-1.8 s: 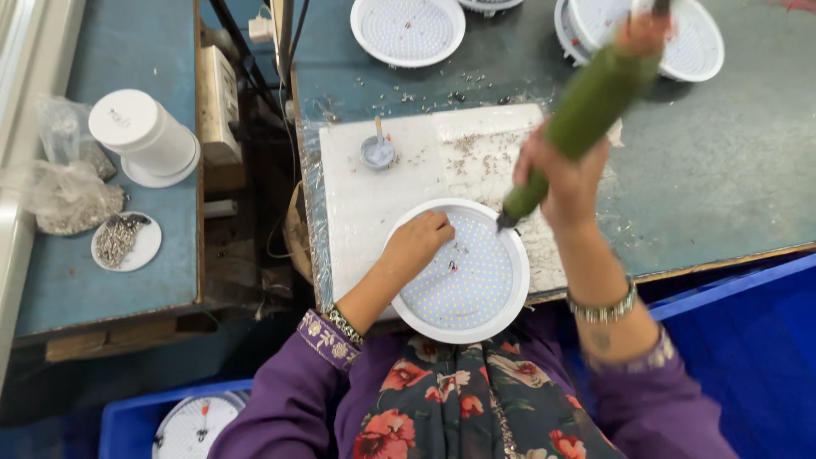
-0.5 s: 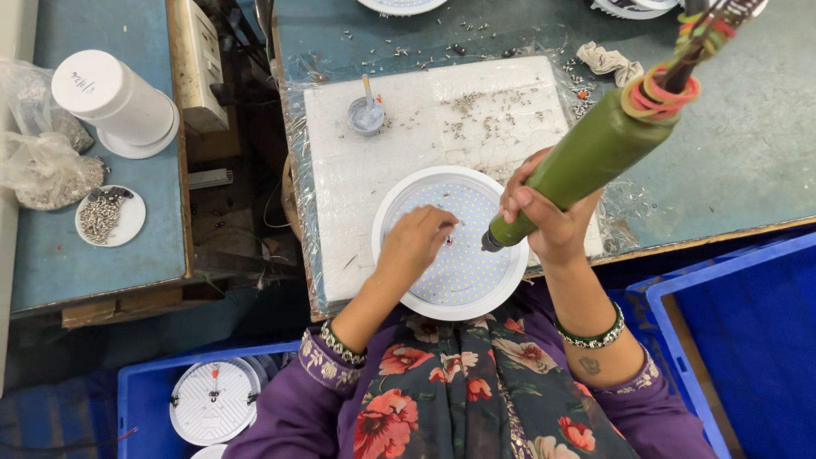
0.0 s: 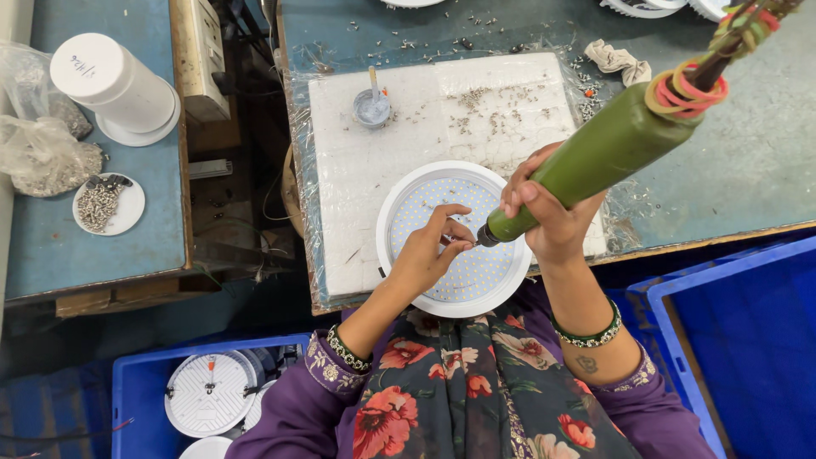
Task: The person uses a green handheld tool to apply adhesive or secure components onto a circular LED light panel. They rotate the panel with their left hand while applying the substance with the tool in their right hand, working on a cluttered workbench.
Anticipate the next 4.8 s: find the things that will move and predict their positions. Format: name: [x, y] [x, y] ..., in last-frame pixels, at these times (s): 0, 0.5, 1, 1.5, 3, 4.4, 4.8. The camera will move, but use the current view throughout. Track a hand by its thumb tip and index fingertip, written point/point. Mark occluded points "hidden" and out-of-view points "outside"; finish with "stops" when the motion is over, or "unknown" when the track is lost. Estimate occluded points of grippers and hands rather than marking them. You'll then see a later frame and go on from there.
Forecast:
green electric screwdriver: [602, 153] [602, 148] [547, 160] [551, 201] [563, 257] [608, 274] [617, 267]
round white LED light panel: [454, 238] [454, 238] [454, 238] [454, 238] [473, 315] [468, 279] [468, 279]
left hand: [470, 244]/[465, 210] [471, 234]/[466, 201] [457, 229]/[459, 190] [462, 253]/[467, 216] [481, 343]/[472, 301] [489, 309]/[484, 284] [490, 299]/[488, 275]
right hand: [525, 185]/[536, 164] [528, 175]/[537, 158] [491, 180]/[496, 172] [493, 218]/[502, 207] [505, 268]/[514, 260] [540, 292]/[552, 273] [546, 282]/[559, 264]

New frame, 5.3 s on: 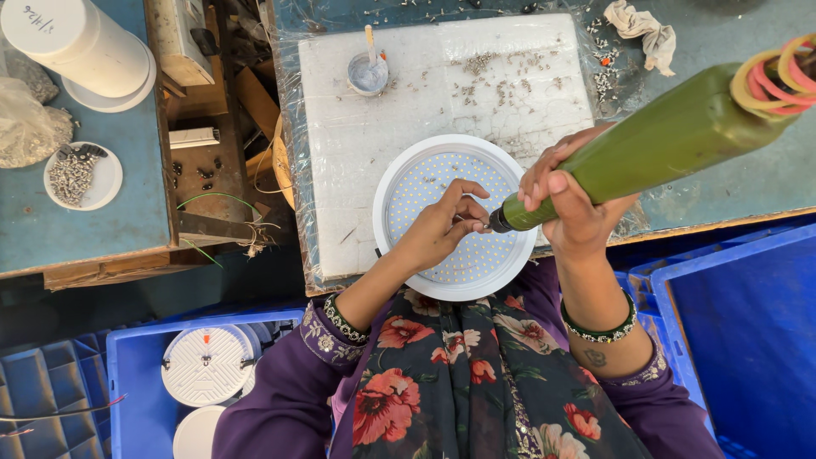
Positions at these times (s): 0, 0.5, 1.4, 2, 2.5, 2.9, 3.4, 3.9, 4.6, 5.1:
green electric screwdriver: [644, 145] [614, 161] [581, 167] [560, 148] [555, 145] [556, 122] [532, 90] [563, 41] [562, 25] [565, 29]
round white LED light panel: [454, 217] [454, 217] [454, 217] [442, 193] [441, 177] [442, 160] [432, 140] [420, 94] stops
left hand: [481, 223]/[482, 195] [475, 215]/[474, 184] [464, 216]/[475, 187] [466, 276]/[456, 218] [467, 252]/[456, 210] [466, 234]/[459, 196] [436, 240]/[461, 197] [444, 205]/[449, 157] [434, 148]/[431, 143] [444, 155]/[438, 133]
right hand: [556, 171]/[568, 158] [533, 170]/[554, 152] [515, 173]/[531, 157] [494, 156]/[515, 142] [489, 146]/[512, 133] [494, 128]/[513, 116] [474, 110]/[490, 95] [502, 62]/[514, 54] [491, 57]/[503, 46] [498, 54]/[511, 46]

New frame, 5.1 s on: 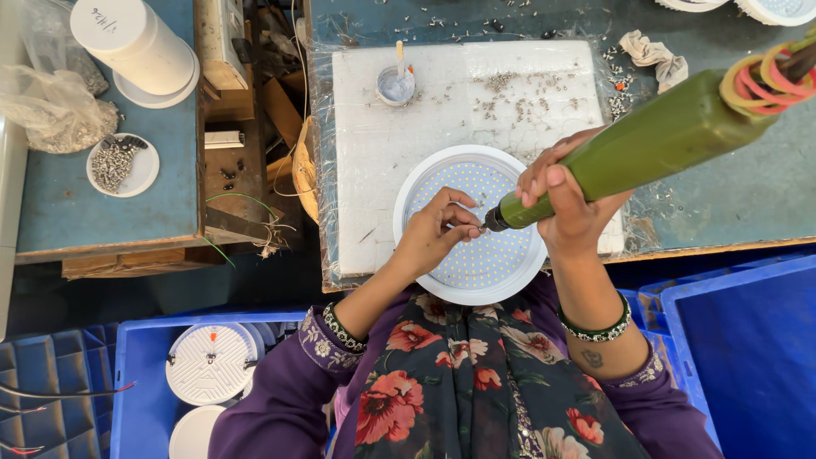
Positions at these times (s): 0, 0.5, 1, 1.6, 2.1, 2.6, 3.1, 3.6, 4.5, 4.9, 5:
green electric screwdriver: [627, 150] [597, 151] [539, 148] [541, 130] [525, 133] [611, 95] [628, 128] [613, 123] [625, 125] [605, 131] [576, 150]
left hand: [473, 229]/[468, 206] [459, 212]/[455, 182] [446, 206]/[450, 166] [451, 202]/[455, 166] [458, 202]/[459, 168] [462, 187]/[464, 166] [468, 171]/[464, 162] [468, 210]/[462, 186] [472, 206]/[471, 180] stops
right hand: [552, 165]/[564, 153] [521, 160]/[538, 147] [482, 156]/[496, 146] [484, 143]/[493, 137] [471, 149]/[482, 147] [541, 115]/[550, 113] [563, 143]/[574, 133] [539, 142]/[553, 128] [550, 143]/[564, 128] [535, 147]/[554, 133] [510, 157]/[531, 140]

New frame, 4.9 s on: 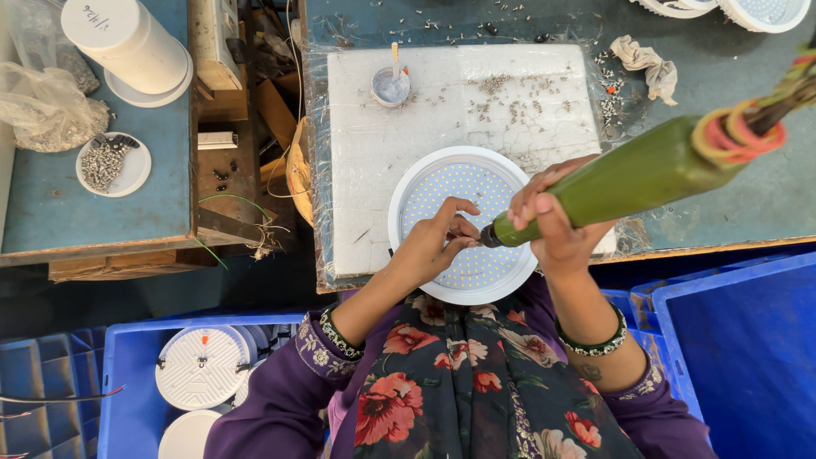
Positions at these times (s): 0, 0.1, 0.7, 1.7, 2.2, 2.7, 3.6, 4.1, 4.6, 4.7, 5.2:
green electric screwdriver: [612, 181] [582, 197] [553, 205] [663, 132] [627, 165] [643, 131] [613, 112] [562, 115] [553, 114] [554, 113] [578, 82]
left hand: [472, 240]/[472, 210] [466, 242]/[467, 209] [458, 239]/[466, 211] [453, 210]/[454, 193] [464, 206]/[460, 199] [483, 218]/[484, 209] [486, 187]/[487, 156] [470, 184]/[479, 154] [468, 210]/[468, 168] [470, 217]/[470, 175] [468, 195]/[469, 170]
right hand: [539, 194]/[558, 179] [513, 202]/[534, 185] [492, 207]/[510, 191] [585, 149]/[593, 152] [562, 175]/[573, 170] [567, 145]/[574, 141] [546, 117]/[555, 118] [514, 118]/[519, 123] [506, 122]/[514, 121] [506, 124]/[514, 124] [525, 96]/[534, 90]

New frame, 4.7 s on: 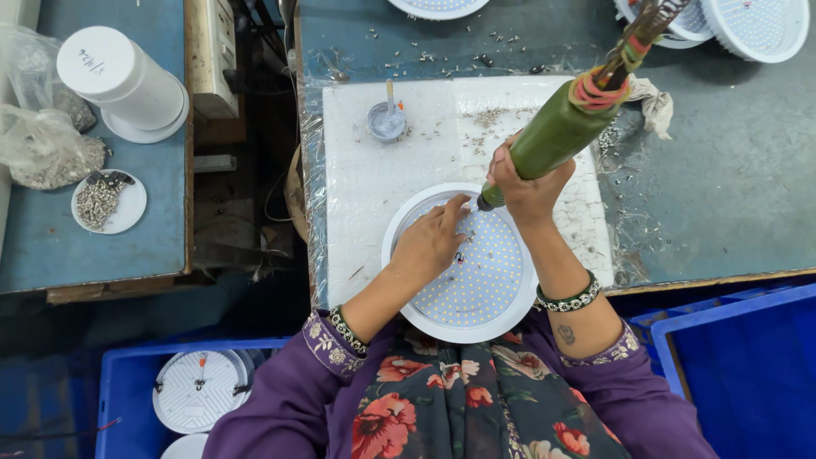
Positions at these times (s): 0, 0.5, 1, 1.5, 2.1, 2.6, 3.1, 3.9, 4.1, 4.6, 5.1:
green electric screwdriver: [548, 138] [572, 108] [596, 188] [493, 147] [494, 150] [576, 167] [596, 164] [565, 222] [566, 227] [598, 219] [615, 198]
left hand: [466, 239]/[465, 197] [464, 216]/[464, 191] [447, 219]/[443, 223] [413, 233]/[420, 227] [413, 246]/[418, 235] [456, 245]/[458, 217] [469, 243]/[469, 212] [469, 246]/[482, 208] [466, 257]/[478, 220] [469, 274]/[478, 245] [482, 262]/[477, 243]
right hand: [499, 149]/[508, 149] [518, 122]/[527, 115] [531, 203]/[545, 190] [445, 181]/[458, 177] [443, 179]/[455, 174] [507, 186]/[521, 169] [520, 178]/[536, 166] [501, 212]/[521, 207] [504, 217]/[530, 202] [529, 213]/[553, 200] [539, 197]/[560, 185]

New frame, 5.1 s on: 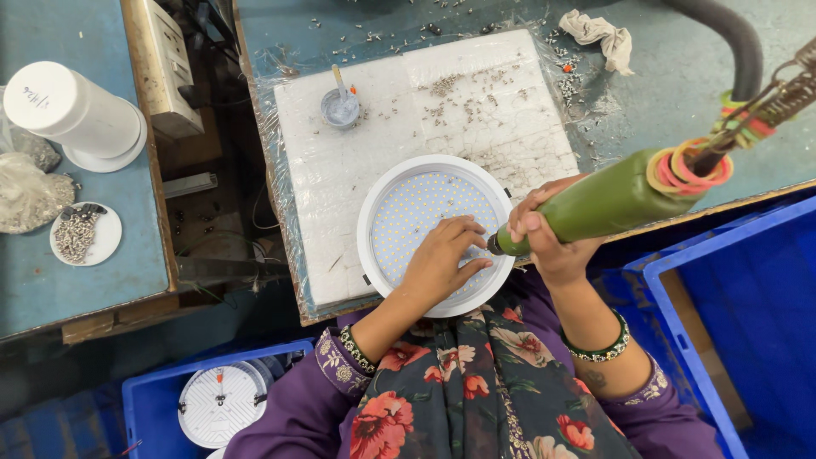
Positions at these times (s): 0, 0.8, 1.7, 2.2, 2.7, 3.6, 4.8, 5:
green electric screwdriver: [597, 203] [577, 201] [567, 219] [576, 229] [577, 241] [641, 111] [606, 169] [612, 168]
round white LED light panel: [436, 236] [436, 236] [436, 236] [436, 236] [436, 236] [455, 202] stops
left hand: [489, 265]/[482, 248] [481, 258]/[473, 250] [477, 253]/[477, 249] [480, 263]/[481, 253] [480, 275]/[488, 248] [488, 274]/[487, 253] [480, 215]/[473, 208] [484, 242]/[478, 232]
right hand: [528, 210]/[546, 196] [512, 211]/[531, 195] [508, 220]/[531, 204] [513, 229]/[536, 216] [513, 234]/[538, 224] [558, 152]/[576, 134] [538, 194]/[552, 181] [536, 191]/[549, 178]

